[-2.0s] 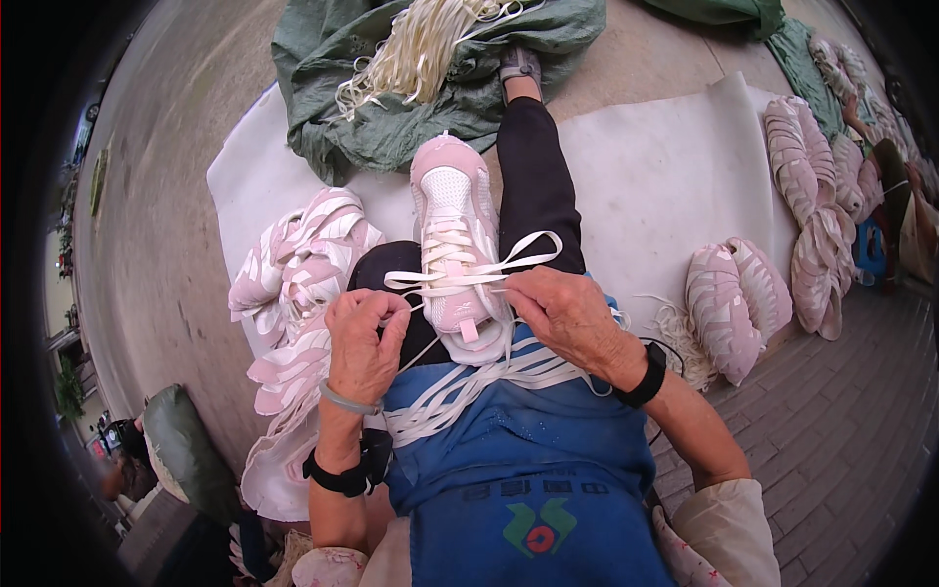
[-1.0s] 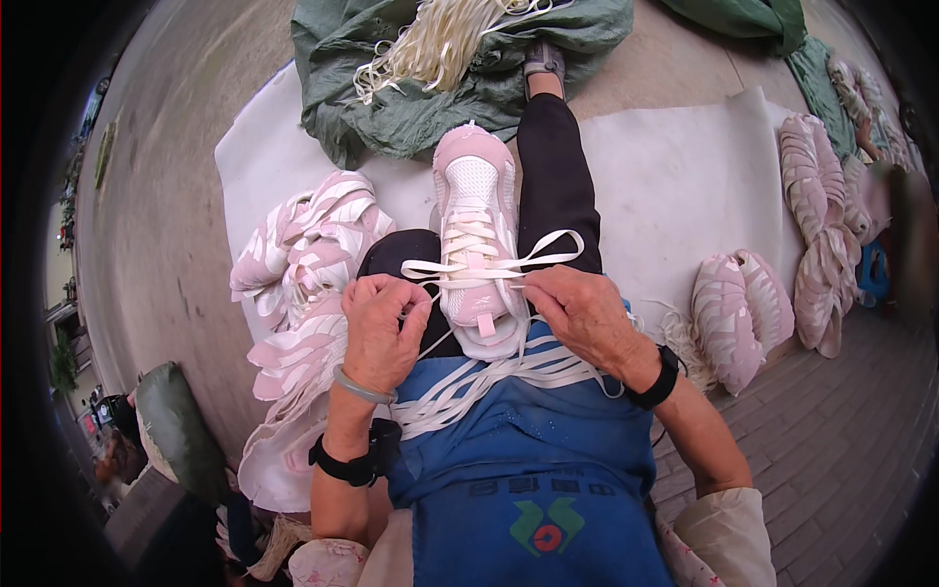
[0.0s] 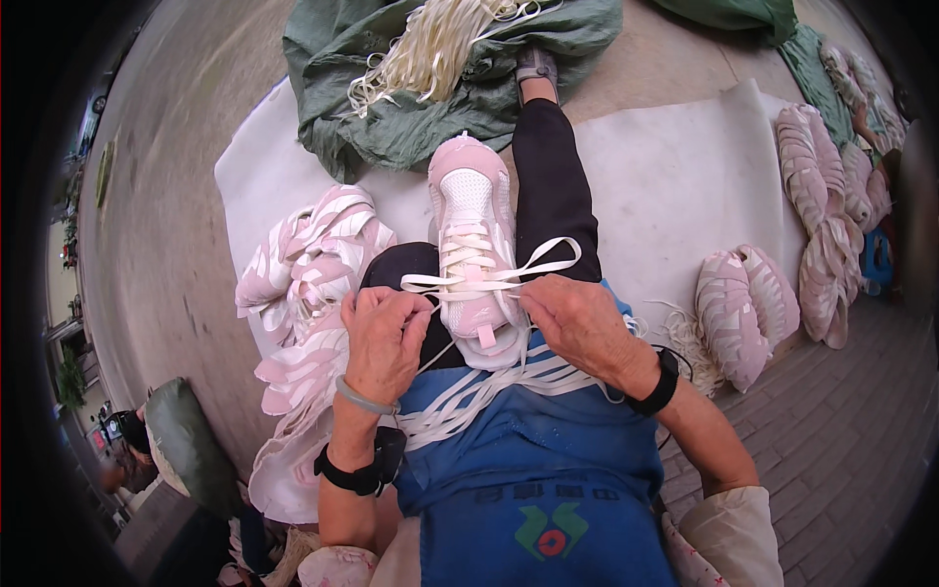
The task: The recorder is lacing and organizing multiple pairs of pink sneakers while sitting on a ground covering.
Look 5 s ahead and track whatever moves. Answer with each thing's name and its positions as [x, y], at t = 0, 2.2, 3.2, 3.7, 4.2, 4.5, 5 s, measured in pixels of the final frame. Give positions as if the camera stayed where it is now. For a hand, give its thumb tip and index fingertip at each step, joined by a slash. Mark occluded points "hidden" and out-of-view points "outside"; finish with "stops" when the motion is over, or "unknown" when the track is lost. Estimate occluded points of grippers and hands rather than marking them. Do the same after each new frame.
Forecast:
left hand: [425, 317]/[426, 311] [438, 286]/[443, 287] [446, 307]/[436, 296] [468, 307]/[455, 305] [458, 304]/[459, 291] [451, 304]/[451, 299] [453, 278]/[442, 274]
right hand: [529, 304]/[535, 304] [543, 279]/[550, 281] [536, 304]/[543, 282] [530, 304]/[536, 295] [531, 306]/[517, 286] [497, 303]/[502, 294] [499, 304]/[502, 295]

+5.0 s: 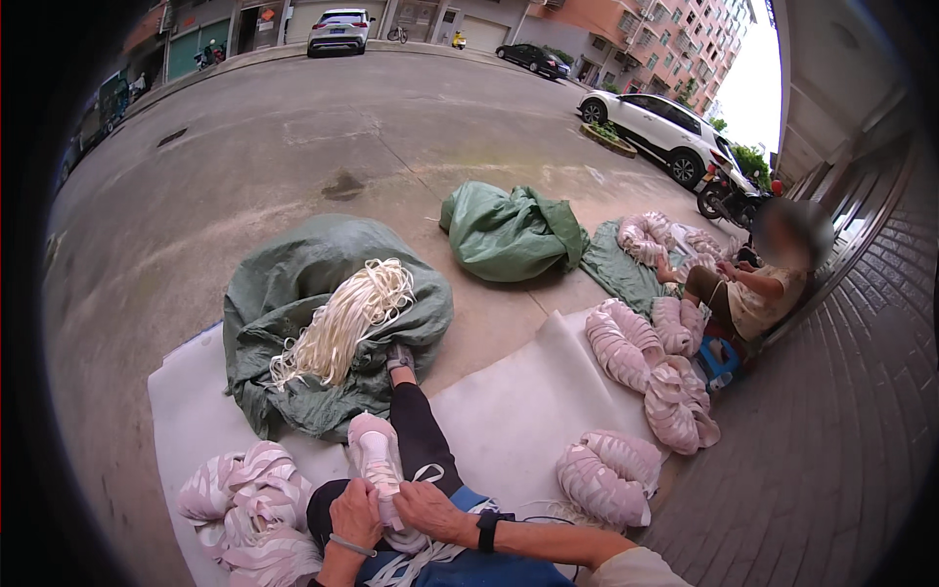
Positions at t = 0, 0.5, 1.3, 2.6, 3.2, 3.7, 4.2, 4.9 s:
laced pink sneaker upper: [380, 470] [363, 473] [353, 475] [385, 493] [381, 512] [358, 539] [297, 579] [318, 552]
stack of pink sneaker uppers: [273, 558] [273, 558] [273, 558] [273, 558] outside [258, 552] [250, 569] [266, 555]
left hand: [374, 492]/[367, 490] [369, 480]/[364, 480] [361, 469]/[359, 471] outside outside [279, 575]/[279, 586] outside outside/[336, 574]
right hand: [405, 510]/[406, 504] [419, 499]/[418, 494] [369, 474]/[372, 475] [408, 455]/[422, 439] [416, 503]/[405, 495] [383, 492]/[365, 477] [353, 528]/[338, 516] [393, 509]/[385, 484]

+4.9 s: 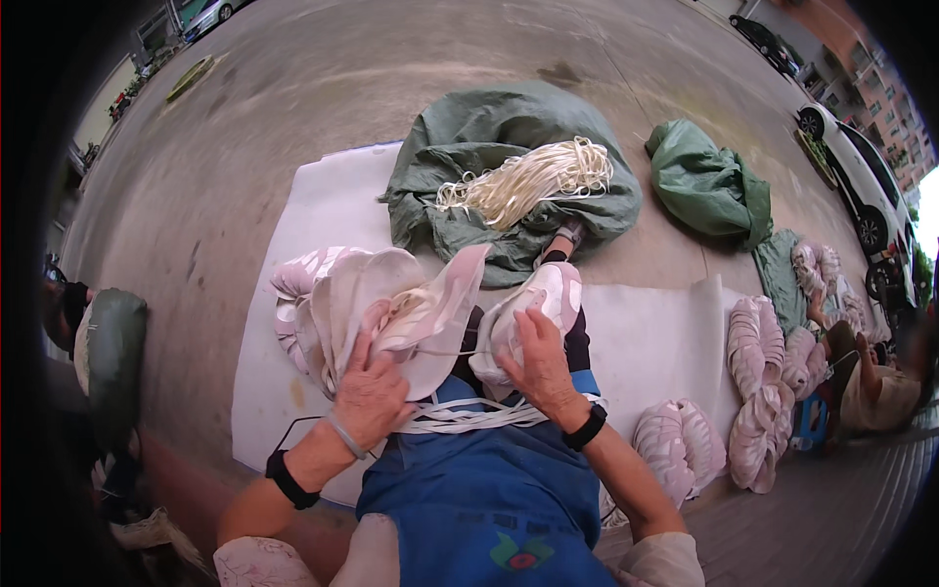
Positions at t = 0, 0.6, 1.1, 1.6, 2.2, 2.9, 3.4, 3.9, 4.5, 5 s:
laced pink sneaker upper: [437, 323] [422, 330] [414, 345] stops
unlaced pink sneaker upper: [531, 323] [517, 329] [527, 331] [533, 335] [531, 322] [522, 320] [518, 328] [532, 327] [528, 331] [509, 321]
stack of pink sneaker uppers: [359, 316] [342, 323] [337, 345] stops
left hand: [409, 411]/[406, 382] [389, 409]/[383, 391] [496, 377]/[504, 352] [523, 386]/[521, 383] [505, 409]/[522, 397] [478, 358]/[488, 355] [486, 311]/[485, 308] [507, 381]/[512, 369] [488, 372]/[498, 321] [470, 360]/[483, 326]
right hand: [507, 348]/[516, 319] [515, 366]/[525, 346] [538, 364]/[548, 358] [554, 345]/[552, 334] [554, 310]/[538, 309] [515, 345]/[505, 332] [509, 382]/[506, 353] [537, 361]/[530, 343] [520, 383]/[547, 331] [519, 371]/[525, 340]

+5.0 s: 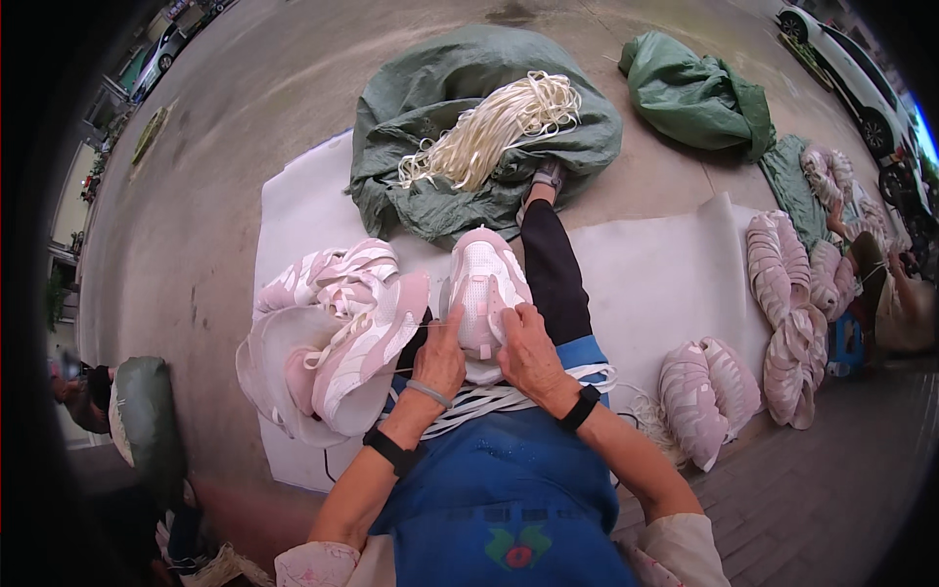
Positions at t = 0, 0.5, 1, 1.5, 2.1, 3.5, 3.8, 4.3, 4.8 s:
laced pink sneaker upper: [370, 352] [370, 352] [370, 352] [370, 352] [370, 352] [381, 327] [378, 330] [336, 410] [306, 433]
left hand: [453, 344]/[460, 304] [467, 369]/[469, 321] [474, 370]/[472, 337] [458, 358]/[464, 348] [461, 367]/[456, 351] [365, 327]/[376, 286] [372, 332]/[359, 324] [342, 393]/[335, 387] [314, 426]/[313, 420]
right hand: [508, 347]/[507, 313] [508, 351]/[513, 309] [505, 352]/[513, 322] [501, 352]/[510, 339] [501, 342]/[503, 323] [485, 319]/[500, 248] [480, 321]/[499, 256] [491, 314]/[505, 259] [498, 308]/[511, 255]

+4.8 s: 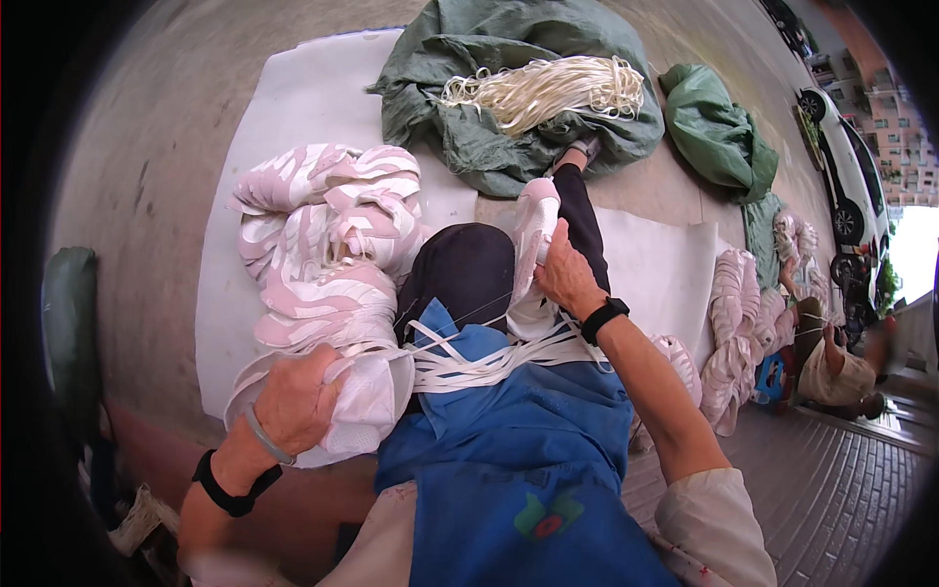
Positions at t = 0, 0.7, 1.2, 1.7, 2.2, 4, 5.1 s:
laced pink sneaker upper: [359, 396] [368, 349] [427, 376] stops
unlaced pink sneaker upper: [534, 257] [534, 260] [537, 258] [530, 258] [510, 245] [535, 254] [535, 254]
left hand: [343, 380]/[338, 372] [366, 311]/[363, 283] [510, 371]/[520, 361] [495, 319]/[468, 301] [483, 275]/[484, 284] [546, 324]/[541, 340] [475, 317]/[466, 318]
right hand: [534, 268]/[561, 221] [524, 276]/[557, 226] [521, 275]/[557, 218] [527, 278]/[555, 231] [517, 264]/[527, 233] [549, 312]/[548, 300] [576, 323]/[576, 307]

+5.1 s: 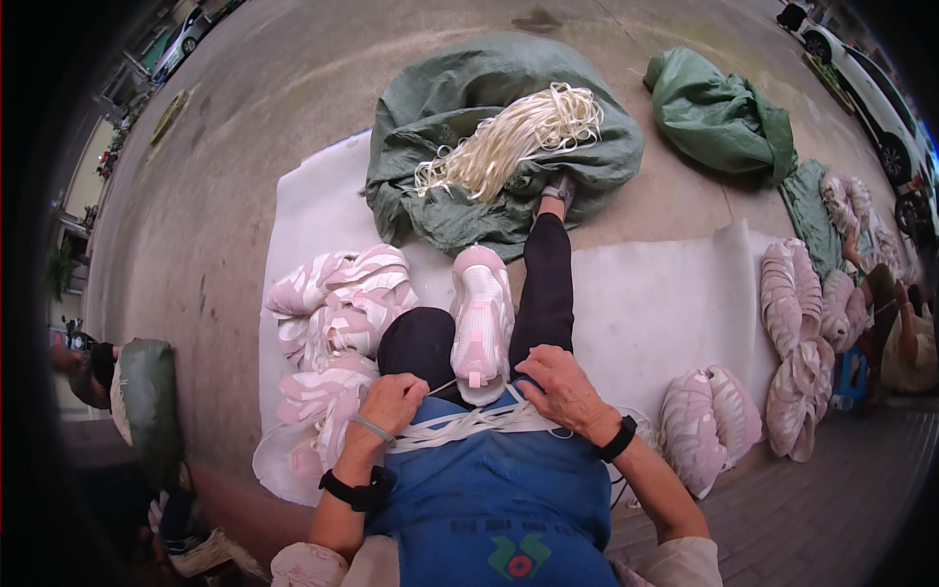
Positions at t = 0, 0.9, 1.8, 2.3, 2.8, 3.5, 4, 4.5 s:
white shoelace: hidden [560, 395] [621, 408] [711, 414] [750, 419] [594, 390] [564, 352] [484, 348]
left hand: [424, 388]/[422, 388] [540, 408]/[540, 389] [549, 429]/[546, 408] [571, 439]/[569, 426] [578, 433]/[572, 421] [582, 451]/[588, 431] [496, 369]/[537, 349] [345, 286]/[360, 279]
right hand: [524, 385]/[521, 368] [580, 394]/[580, 383] [689, 353]/[687, 355] [856, 381]/[849, 375] [912, 415]/[907, 405] [589, 318]/[583, 316] [490, 401]/[482, 389] [583, 366]/[579, 365]

